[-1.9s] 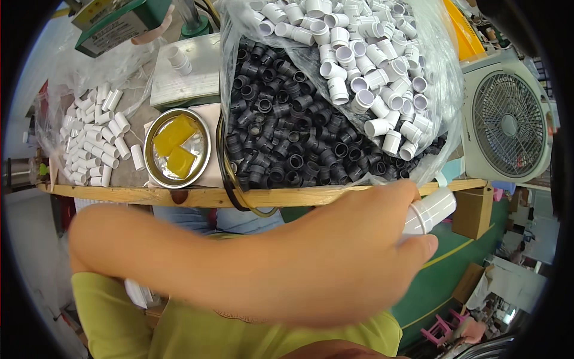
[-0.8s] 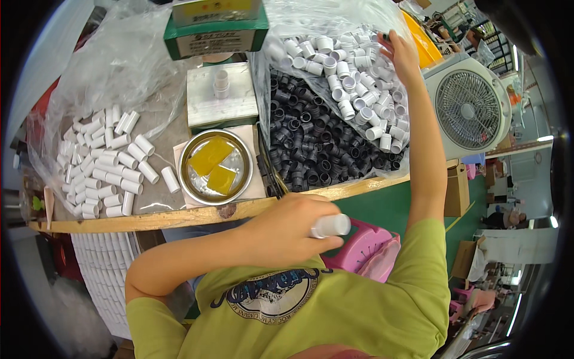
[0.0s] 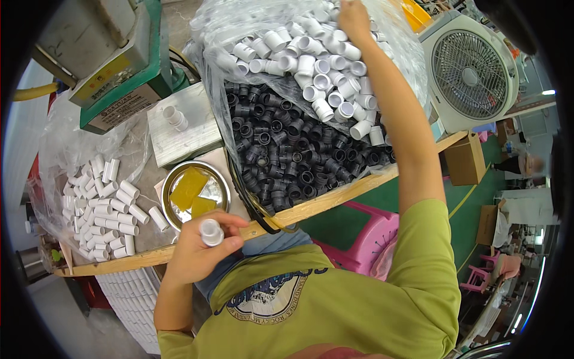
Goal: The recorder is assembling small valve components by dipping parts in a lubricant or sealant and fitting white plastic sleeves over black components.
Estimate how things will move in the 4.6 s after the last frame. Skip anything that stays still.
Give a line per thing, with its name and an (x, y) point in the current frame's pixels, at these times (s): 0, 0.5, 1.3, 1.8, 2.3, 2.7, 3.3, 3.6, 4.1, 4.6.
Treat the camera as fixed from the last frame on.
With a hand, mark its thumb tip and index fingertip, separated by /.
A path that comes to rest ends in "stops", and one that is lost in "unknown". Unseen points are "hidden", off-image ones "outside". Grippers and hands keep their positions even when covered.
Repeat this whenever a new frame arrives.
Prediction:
assembled white plastic valve: (212, 232) (347, 179) (279, 127) (171, 212) (136, 248) (128, 243) (127, 241) (127, 239) stops
clear bag of white sleeves: (318, 63) (288, 59) (299, 64) (284, 78) stops
white plastic sleeve: hidden hidden hidden hidden (270, 44) (295, 48) (292, 107) (286, 123) (286, 136) (280, 141)
black valve component: hidden hidden hidden hidden hidden (326, 50) (326, 119) (325, 130) (323, 139) (316, 142)
left hand: (241, 240)/(243, 224) (333, 178)/(357, 159) (269, 135)/(287, 109) (187, 201)/(182, 179) (140, 241)/(133, 231) (132, 232)/(126, 226) (130, 230)/(125, 225) (131, 230)/(126, 224) stops
right hand: (332, 5)/(337, 8) outside (297, 23)/(302, 20) (328, 25)/(326, 20) (285, 46)/(277, 31) (295, 63)/(289, 38) (287, 129)/(290, 97) (280, 138)/(291, 111) (273, 150)/(297, 131) (270, 153)/(291, 136)

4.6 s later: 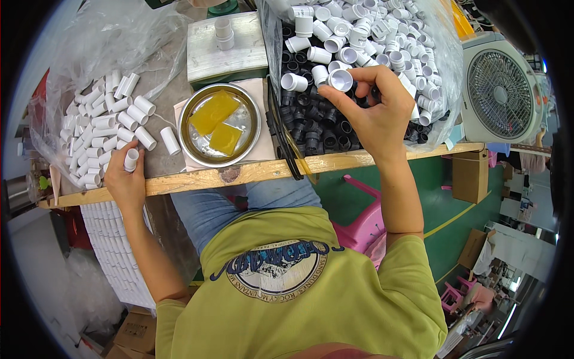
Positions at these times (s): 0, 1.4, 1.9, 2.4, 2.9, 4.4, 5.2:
assembled white plastic valve: (131, 160) (155, 160) (148, 158) (139, 164) (138, 166) (108, 165) (161, 163)
black valve component: (376, 92) hidden hidden (391, 77) hidden (321, 91) (227, 123)
short white plastic tube: hidden hidden hidden (142, 136) (140, 137) (124, 143) (180, 146)
left hand: (139, 151)/(134, 143) (165, 153)/(160, 128) (155, 150)/(143, 122) (149, 149)/(129, 125) (147, 152)/(129, 128) (122, 156)/(114, 132) (186, 158)/(178, 134)
right hand: (326, 90)/(353, 79) (508, 306)/(506, 273) unknown

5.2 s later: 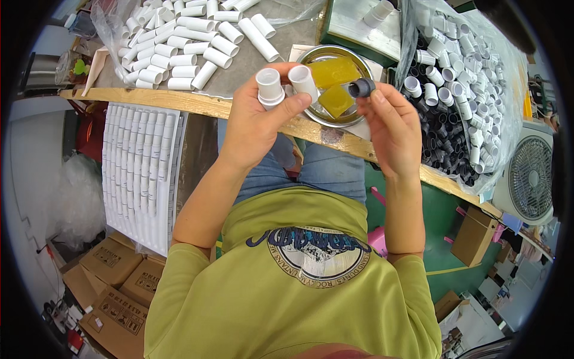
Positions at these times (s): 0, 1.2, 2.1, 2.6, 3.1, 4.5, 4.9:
assembled white plastic valve: (270, 89) (319, 73) outside (314, 143) (329, 169) (347, 74) (350, 80)
black valve component: (361, 88) (380, 85) hidden hidden hidden hidden hidden
short white plastic tube: (303, 83) (353, 82) hidden hidden hidden hidden hidden
white plastic sleeve: hidden (422, 82) (380, 11) (340, 119) (358, 145) (369, 67) (374, 73)
left hand: (306, 98)/(305, 71) (351, 93)/(346, 80) (364, 11)/outside (318, 131)/(314, 118) (331, 159)/(337, 147) (390, 100)/(383, 76) (392, 109)/(390, 79)
right hand: (374, 96)/(363, 87) (414, 93)/(423, 75) (377, 26)/(387, 21) (336, 125)/(341, 109) (360, 147)/(364, 134) (394, 118)/(410, 95) (417, 100)/(416, 86)

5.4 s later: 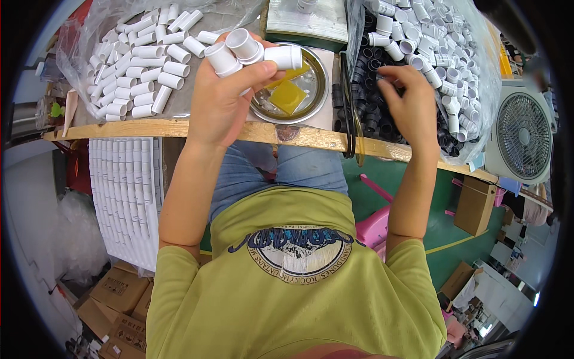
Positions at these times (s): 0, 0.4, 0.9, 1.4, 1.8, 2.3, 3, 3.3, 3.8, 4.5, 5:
assembled white plastic valve: (223, 61) (221, 69) (182, 78) (214, 55) (164, 97) (121, 118) outside (246, 65) (226, 151) hidden hidden
white plastic sleeve: (243, 46) (239, 50) (230, 46) (223, 44) (182, 75) (128, 97) outside (276, 54) (253, 139) hidden hidden
white plastic sleeve: (283, 58) (270, 62) (196, 65) (198, 69) (200, 72) (203, 77) outside (301, 78) (280, 174) (122, 240) hidden
black valve component: hidden (373, 79) (333, 65) (286, 62) (227, 71) (166, 82) hidden hidden hidden hidden hidden
short white plastic tube: hidden hidden hidden hidden (211, 88) (154, 99) hidden hidden hidden hidden hidden
left hand: (271, 65)/(261, 43) (260, 70)/(249, 44) (205, 79)/(194, 66) (217, 61)/(208, 42) (208, 96)/(196, 70) (147, 107)/(134, 88) outside (281, 78)/(294, 56) (269, 174)/(269, 148) (132, 233)/(123, 232) (151, 237)/(131, 241)
right hand: (384, 82)/(385, 74) (371, 86)/(371, 76) (345, 71)/(343, 51) (297, 68)/(280, 50) (231, 78)/(229, 40) (206, 100)/(199, 77) (309, 6)/outside (324, 78)/(310, 53) (297, 163)/(294, 143) (385, 73)/(382, 64) (395, 72)/(385, 56)

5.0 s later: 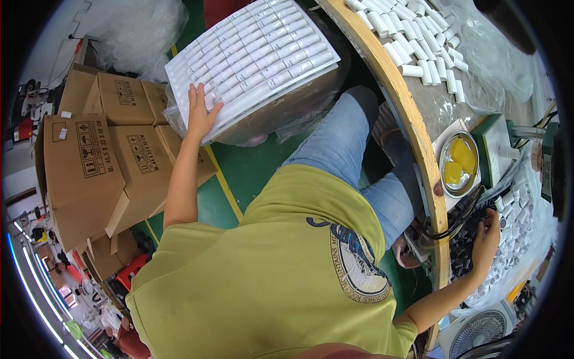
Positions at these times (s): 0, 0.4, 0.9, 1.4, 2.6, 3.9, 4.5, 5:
black valve component: hidden (499, 223) (466, 178) (474, 175) hidden hidden hidden hidden
short white plastic tube: hidden hidden (409, 67) (458, 150) (511, 154) hidden hidden hidden
white plastic sleeve: hidden hidden hidden hidden (500, 179) (450, 65) (463, 103) (455, 95)
left hand: (218, 104)/(199, 84) (218, 89)/(196, 77) (407, 72)/(413, 59) (454, 158)/(465, 146) (491, 167)/(504, 158) (442, 73)/(451, 68) (470, 132)/(470, 123) (465, 122)/(463, 112)
right hand: (483, 225)/(489, 212) (496, 226)/(497, 226) (466, 189)/(471, 185) (468, 183)/(473, 178) (490, 181)/(500, 178) (483, 208)/(487, 212) (491, 208)/(496, 202) (477, 185)/(480, 177)

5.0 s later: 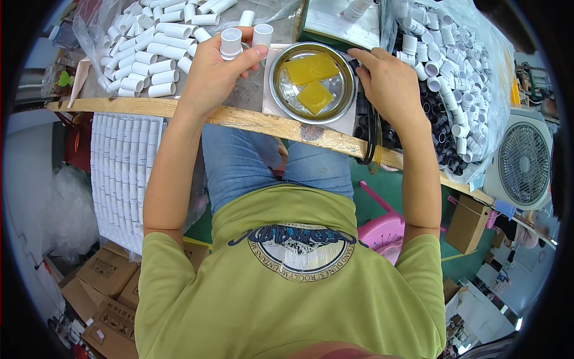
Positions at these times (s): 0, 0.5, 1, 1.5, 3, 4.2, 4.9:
white plastic sleeve: (231, 43) (225, 49) (269, 88) (283, 74) (323, 127) (241, 0) (239, 45)
short white plastic tube: (262, 38) (253, 50) (305, 82) (320, 78) hidden hidden hidden
black valve component: (355, 64) (322, 85) (332, 78) (347, 73) hidden hidden hidden
white plastic sleeve: hidden hidden hidden (408, 40) (342, 107) hidden (232, 26)
black valve component: hidden hidden hidden hidden hidden (393, 89) (316, 69)
left hand: (265, 50)/(263, 39) (256, 58)/(256, 47) (298, 97)/(292, 77) (319, 86)/(314, 71) (312, 124)/(327, 101) (251, 10)/outside (268, 54)/(254, 29)
right hand: (362, 69)/(359, 59) (334, 91)/(337, 86) (333, 89)/(332, 84) (406, 40)/(421, 26) (339, 107)/(343, 101) (391, 97)/(399, 87) (322, 79)/(322, 70)

